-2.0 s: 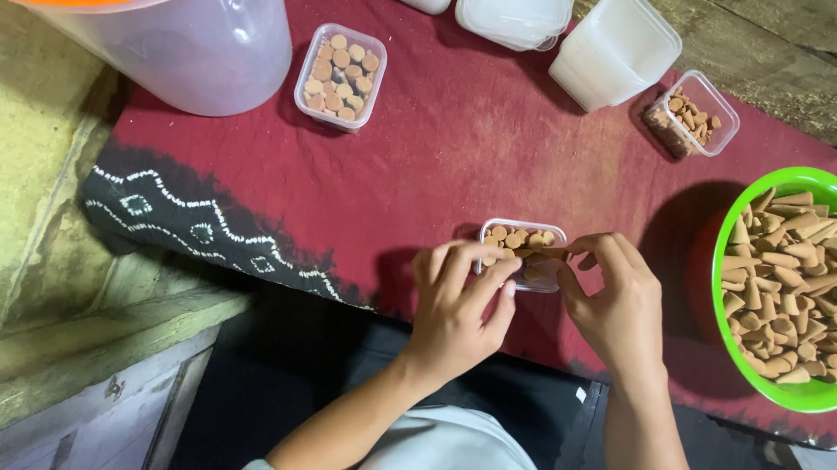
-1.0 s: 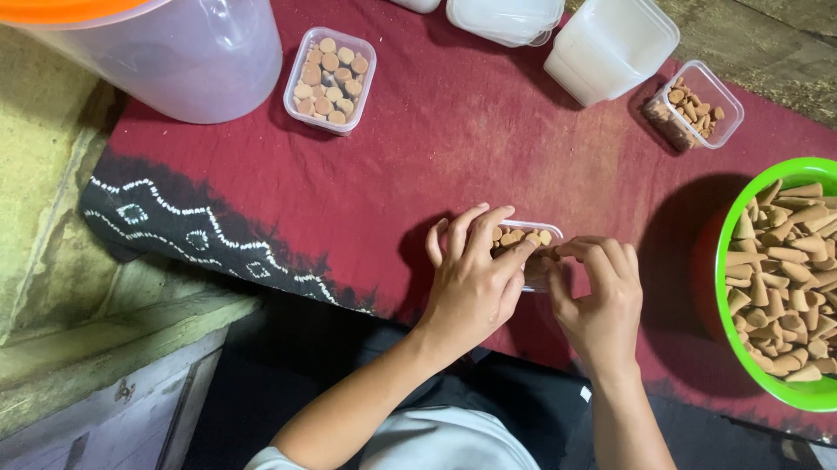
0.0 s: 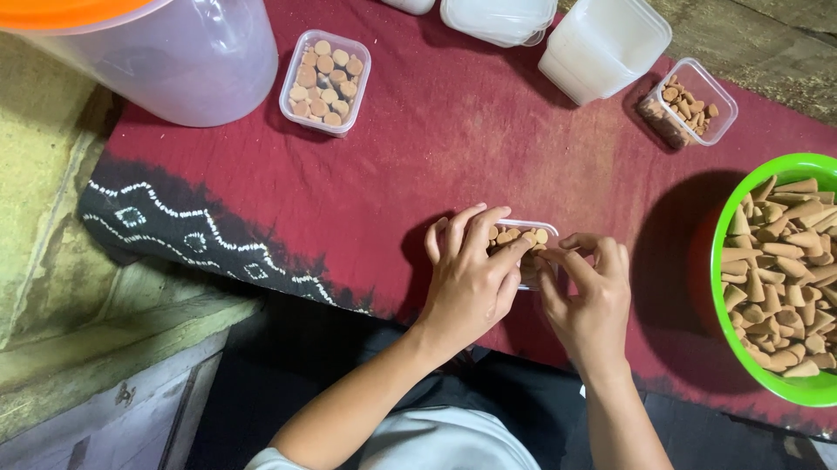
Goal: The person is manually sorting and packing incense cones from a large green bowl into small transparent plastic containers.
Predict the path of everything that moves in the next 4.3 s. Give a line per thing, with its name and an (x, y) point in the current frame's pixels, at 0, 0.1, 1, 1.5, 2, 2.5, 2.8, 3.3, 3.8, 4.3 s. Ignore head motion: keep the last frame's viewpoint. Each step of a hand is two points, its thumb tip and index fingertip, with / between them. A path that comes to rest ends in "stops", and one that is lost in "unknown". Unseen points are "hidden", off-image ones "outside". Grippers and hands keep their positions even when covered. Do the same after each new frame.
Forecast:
light tan incense cone: hidden hidden hidden hidden hidden (819, 326) outside (748, 364) (655, 375) (626, 398)
left hand: (510, 262)/(526, 245) (512, 261)/(528, 244) (602, 276)/(629, 263) (752, 317)/(779, 301) (803, 328)/(819, 318) (806, 337)/(824, 329) (824, 367)/outside (765, 385)/(775, 349) (659, 394)/(663, 369) (624, 413)/(627, 386)
right hand: (544, 260)/(546, 258) (544, 262)/(546, 258) (656, 282)/(663, 277) (804, 316)/(809, 328) (819, 339)/outside (804, 335)/outside outside (733, 373)/(749, 365) (667, 382)/(677, 378) (636, 409)/(649, 407)

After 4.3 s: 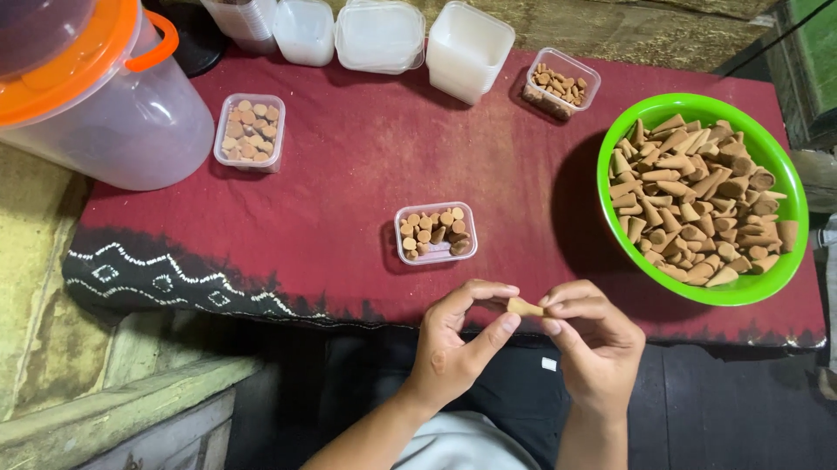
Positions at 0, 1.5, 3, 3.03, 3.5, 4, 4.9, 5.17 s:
light tan incense cone: (524, 308) (506, 335) (508, 297) (509, 297) (515, 298) (511, 275) (445, 231) (442, 238)
left hand: (515, 314)/(516, 294) (494, 341)/(496, 321) (496, 305)/(498, 287) (497, 305)/(499, 288) (500, 304)/(501, 292) (474, 289)/(483, 283) (382, 262)/(394, 258) (381, 261)/(393, 258)
right hand: (544, 320)/(552, 314) (525, 343)/(528, 335) (528, 304)/(529, 300) (528, 305)/(529, 301) (533, 310)/(538, 295) (515, 277)/(516, 273) (457, 239)/(448, 229) (454, 240)/(449, 236)

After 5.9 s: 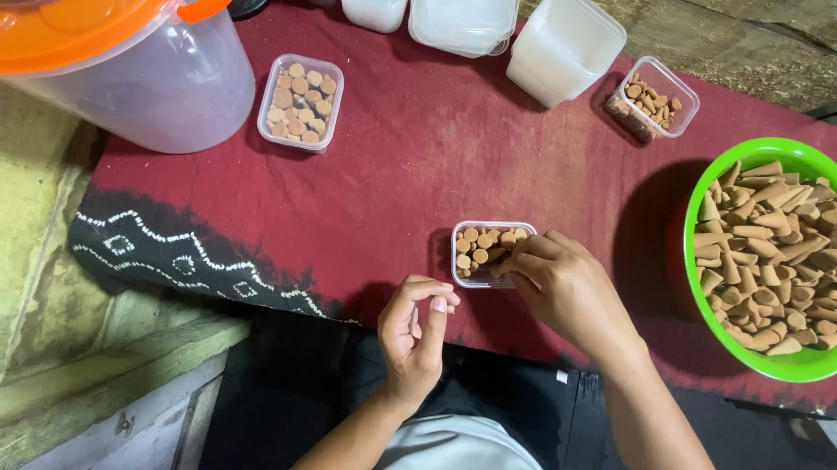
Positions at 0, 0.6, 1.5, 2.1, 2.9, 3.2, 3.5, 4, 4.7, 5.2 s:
orange-brown incense cone: hidden hidden hidden hidden hidden hidden hidden (779, 289) (692, 339) (612, 343)
left hand: (439, 299)/(453, 295) (437, 300)/(452, 297) (450, 307)/(459, 297) (681, 303)/(696, 277) (719, 280)/(739, 264) (718, 277)/(738, 261) (734, 286)/(748, 271) (730, 318)/(748, 302) (674, 372)/(694, 347) (604, 357)/(616, 340)
right hand: (510, 272)/(501, 271) (510, 265)/(518, 272) (539, 271)/(539, 265) (675, 283)/(679, 276) (760, 310)/(778, 304) (720, 284)/(737, 274) (710, 289)/(730, 275) (776, 302)/(804, 266) (681, 352)/(710, 325) (612, 342)/(621, 324)

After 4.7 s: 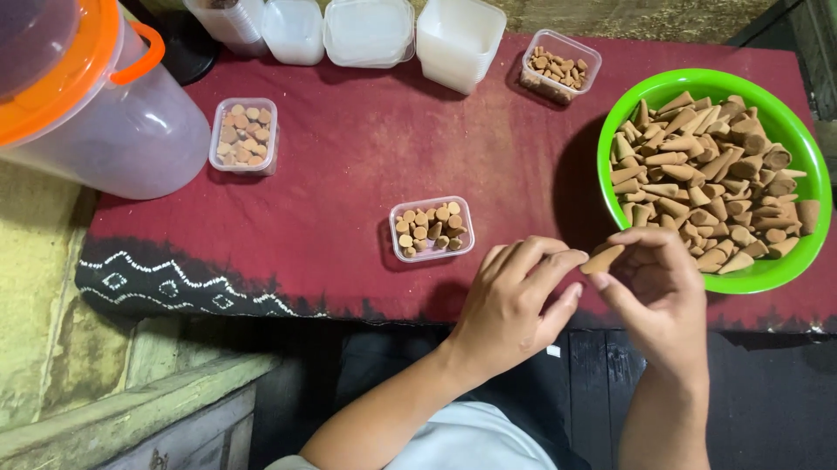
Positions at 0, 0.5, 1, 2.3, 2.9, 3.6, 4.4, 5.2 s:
orange-brown incense cone: (602, 260) (518, 274) (449, 288) (430, 238) (428, 246) (429, 249) hidden hidden
left hand: (576, 288)/(583, 260) (506, 285)/(507, 265) (436, 298)/(432, 281) (375, 269)/(375, 253) (372, 260)/(374, 248) (369, 266)/(375, 253) (424, 279)/(431, 269) (675, 205)/(696, 190)
right hand: (595, 274)/(613, 243) (528, 277)/(532, 258) (469, 288)/(467, 280) (440, 242)/(437, 240) (434, 247)/(430, 243) (431, 251)/(429, 243) (489, 233)/(495, 231) (703, 229)/(709, 214)

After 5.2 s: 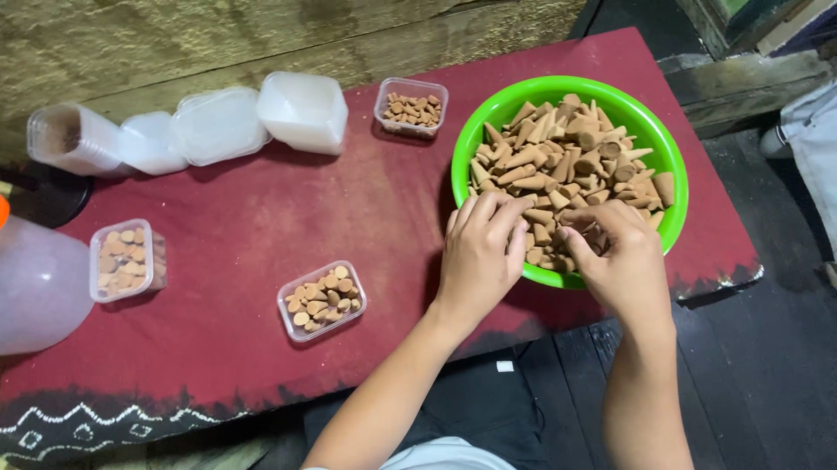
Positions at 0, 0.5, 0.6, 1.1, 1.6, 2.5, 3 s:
brown incense cone: hidden hidden hidden hidden (564, 226) (443, 282) (354, 294)
left hand: (520, 224)/(530, 207) (532, 231)/(539, 221) (532, 231)/(540, 221) (528, 233)/(536, 222) (514, 249)/(522, 233) (426, 305)/(421, 286) (336, 310)/(327, 301)
right hand: (563, 233)/(562, 218) (575, 243)/(575, 225) (565, 245)/(570, 232) (557, 247)/(566, 235) (569, 242)/(571, 230) (463, 279)/(469, 253) (377, 290)/(375, 270)

